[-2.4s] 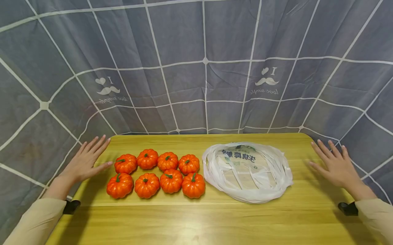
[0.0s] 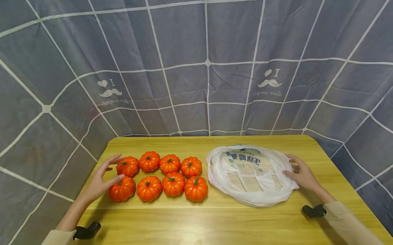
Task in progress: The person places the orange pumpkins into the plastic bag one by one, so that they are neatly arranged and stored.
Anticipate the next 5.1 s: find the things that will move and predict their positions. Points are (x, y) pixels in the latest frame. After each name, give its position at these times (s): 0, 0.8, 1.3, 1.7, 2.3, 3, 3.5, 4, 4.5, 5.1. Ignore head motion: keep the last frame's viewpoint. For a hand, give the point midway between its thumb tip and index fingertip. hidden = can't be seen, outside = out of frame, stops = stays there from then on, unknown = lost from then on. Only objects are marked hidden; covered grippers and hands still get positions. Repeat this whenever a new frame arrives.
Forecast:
small orange pumpkin: (122, 189) (122, 189) (123, 189) (123, 188) (123, 189) (121, 189) (121, 188) (127, 179) (140, 173) (162, 166)
left hand: (120, 165) (117, 185) (122, 188) (122, 187) (122, 188) (119, 188) (119, 187) (124, 179) (138, 171) (159, 164)

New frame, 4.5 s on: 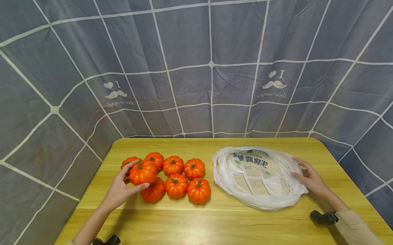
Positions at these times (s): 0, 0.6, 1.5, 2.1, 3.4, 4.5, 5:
small orange pumpkin: (143, 174) (164, 167) (196, 156) (220, 151) (260, 151) (273, 157) (274, 161)
left hand: (141, 172) (162, 165) (194, 155) (219, 149) (260, 150) (273, 157) (274, 161)

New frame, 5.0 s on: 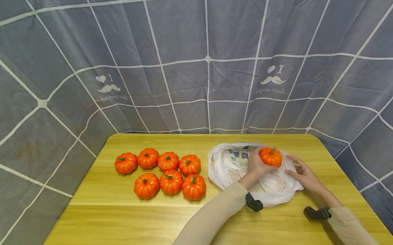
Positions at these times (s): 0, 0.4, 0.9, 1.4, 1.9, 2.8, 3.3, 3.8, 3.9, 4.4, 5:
left hand: (270, 159) (268, 160) (268, 160) (267, 161) (266, 158) (234, 149) (202, 151) (168, 153) (160, 153) (123, 150) (117, 155)

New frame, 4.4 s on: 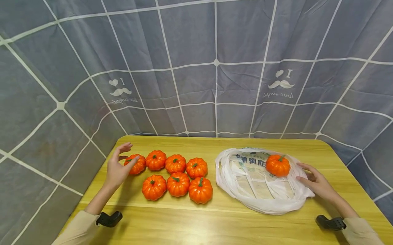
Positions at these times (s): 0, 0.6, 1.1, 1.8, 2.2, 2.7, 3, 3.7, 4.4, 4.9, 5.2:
small orange pumpkin: (135, 165) (135, 165) (135, 165) (134, 164) (134, 165) (133, 166) (131, 165) (137, 158) (161, 149) (183, 144) (194, 142)
left hand: (132, 151) (127, 156) (127, 161) (131, 163) (131, 164) (129, 165) (127, 164) (134, 157) (158, 148) (181, 144) (193, 141)

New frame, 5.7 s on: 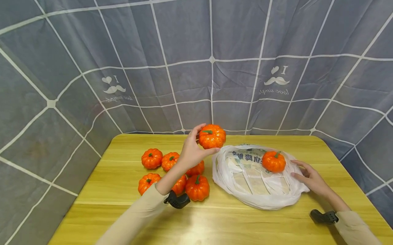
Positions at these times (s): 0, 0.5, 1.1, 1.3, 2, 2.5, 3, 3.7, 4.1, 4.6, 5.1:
small orange pumpkin: (212, 137) (230, 146) (245, 152) (250, 155) (255, 158) stops
left hand: (210, 136) (229, 145) (245, 151) (248, 153) (255, 157) (252, 157) (250, 158) (249, 161) (249, 161) (249, 160) (247, 157)

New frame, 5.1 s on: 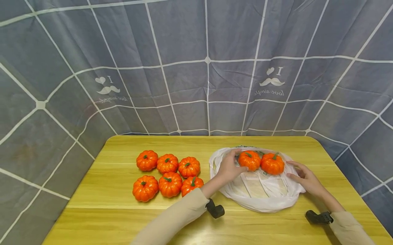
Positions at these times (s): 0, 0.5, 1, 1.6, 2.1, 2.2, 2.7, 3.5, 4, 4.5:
left hand: (243, 159) (230, 153) (205, 146) (171, 146) (146, 150) (144, 152) (137, 154) (140, 156) (144, 159) (144, 159)

